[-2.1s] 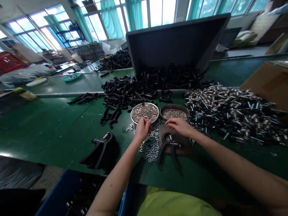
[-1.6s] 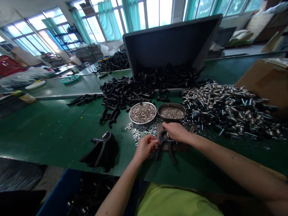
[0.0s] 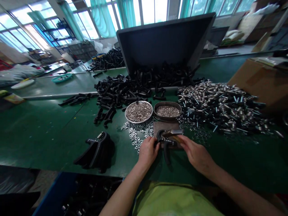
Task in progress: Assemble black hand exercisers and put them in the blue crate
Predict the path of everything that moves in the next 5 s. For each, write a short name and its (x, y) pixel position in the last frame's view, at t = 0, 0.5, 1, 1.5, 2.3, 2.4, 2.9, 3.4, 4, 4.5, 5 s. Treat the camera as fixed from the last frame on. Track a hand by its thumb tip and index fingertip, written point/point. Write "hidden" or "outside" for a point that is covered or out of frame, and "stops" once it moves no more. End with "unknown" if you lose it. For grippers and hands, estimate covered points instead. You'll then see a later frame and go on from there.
wooden-handled hammer: (184, 140) (215, 149) (213, 140) (213, 140) (213, 140) (213, 140) (213, 140) (213, 140) (212, 144) (199, 125) (185, 126)
left hand: (158, 143)/(158, 141) (159, 140)/(162, 134) (172, 150)/(170, 142) (160, 117)/(160, 116) (163, 110)/(161, 110) (161, 109)/(160, 109) (157, 127)/(156, 126) (166, 135)/(162, 135) stops
right hand: (181, 143)/(175, 137) (197, 143)/(195, 137) (167, 112)/(167, 113) (168, 108)/(166, 110) (163, 127)/(162, 127) (163, 127)/(162, 128) (162, 129)/(161, 128) (172, 114)/(172, 115) (200, 141)/(201, 139) (195, 125)/(188, 120) (177, 127)/(173, 123)

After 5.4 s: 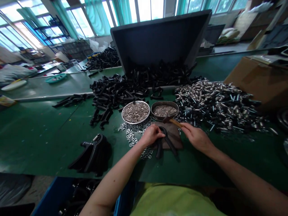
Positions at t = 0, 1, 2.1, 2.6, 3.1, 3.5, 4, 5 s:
black hand exerciser: (164, 138) (163, 143) (117, 136) (90, 146) hidden hidden hidden hidden
wooden-handled hammer: (187, 130) (186, 145) hidden (189, 134) stops
stack of black hand exercisers: (92, 155) (92, 155) (92, 155) (96, 154) (96, 152) (97, 152) (88, 162) outside
left hand: (164, 136)/(160, 135) (160, 144)/(156, 141) (113, 139)/(111, 139) (73, 143)/(85, 154) (81, 146)/(95, 148) (103, 169)/(107, 155) (96, 170)/(97, 162) outside
right hand: (183, 128)/(179, 126) (182, 140)/(176, 134) unknown

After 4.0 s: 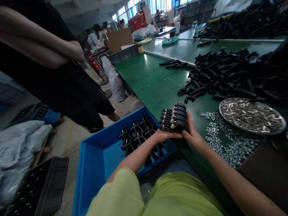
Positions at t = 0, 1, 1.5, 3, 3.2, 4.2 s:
stack of black hand exercisers: (174, 119) (124, 167) (122, 166) (131, 165) (133, 157) hidden
left hand: (181, 130)/(179, 125) (127, 158)/(131, 162) (126, 155)/(130, 161) (133, 159)/(133, 164) (135, 149)/(134, 148) unknown
right hand: (180, 129)/(188, 111) (171, 140)/(171, 131) stops

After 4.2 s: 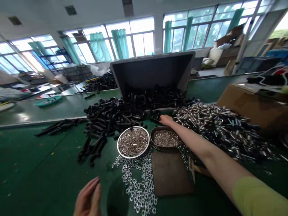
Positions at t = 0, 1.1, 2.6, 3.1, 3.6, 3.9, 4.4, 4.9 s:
black plastic handle: hidden (109, 167) outside outside outside outside outside (167, 212)
silver metal spring: hidden hidden (172, 205) (177, 205) (177, 201) (173, 194) (174, 199) (171, 186)

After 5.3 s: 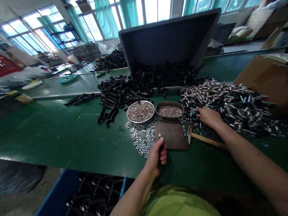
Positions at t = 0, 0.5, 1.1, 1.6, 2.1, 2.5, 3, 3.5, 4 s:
black plastic handle: (161, 154) (161, 152) (158, 150) (157, 146) (155, 135) (165, 139) (167, 140) stops
silver metal spring: (160, 136) (153, 139) (151, 135) (152, 134) (155, 124) (162, 128) (170, 133) stops
adjusting screw with black knob: hidden (183, 124) (163, 143) (163, 141) (161, 135) hidden hidden hidden hidden
left hand: (162, 137)/(166, 147) (156, 136)/(158, 142) (157, 139)/(157, 141) (156, 138)/(158, 139) (163, 136)/(152, 131) (172, 146)/(166, 135) (171, 147)/(165, 135) (171, 146)/(164, 136) (172, 147)/(168, 133)
right hand: (197, 114)/(198, 113) (186, 125)/(183, 122) (163, 139)/(161, 141) (164, 142)/(161, 138) (160, 129)/(162, 134) (144, 110)/(143, 112) (158, 119)/(156, 119) (166, 134)/(166, 136) (177, 113)/(178, 113)

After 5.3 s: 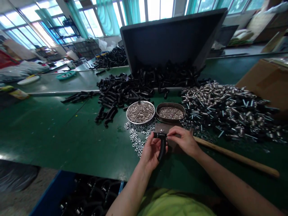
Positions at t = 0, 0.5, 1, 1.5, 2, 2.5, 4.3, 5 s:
wooden-handled hammer: (226, 153) (226, 153) (226, 153) (225, 153) (208, 139) (201, 150) (198, 141) (198, 141)
black plastic handle: (162, 146) (164, 144) (166, 137) (167, 144) (166, 144) (166, 144) hidden (175, 173)
silver metal spring: (162, 131) (165, 129) (167, 130) (171, 137) (171, 137) hidden hidden (171, 145)
black hooked plastic handle: hidden hidden hidden hidden hidden hidden (114, 128) (156, 154)
left hand: (153, 132)/(162, 137) (156, 131)/(165, 135) (168, 140)/(167, 133) (172, 153)/(165, 139) (172, 153)/(165, 139) (172, 153)/(165, 139) (109, 129)/(112, 123) (174, 167)/(163, 153)
right hand: (168, 136)/(168, 137) (170, 134)/(170, 136) (170, 135)/(167, 135) (191, 141)/(192, 137) (199, 136)/(192, 128) (187, 143)/(180, 135) unknown

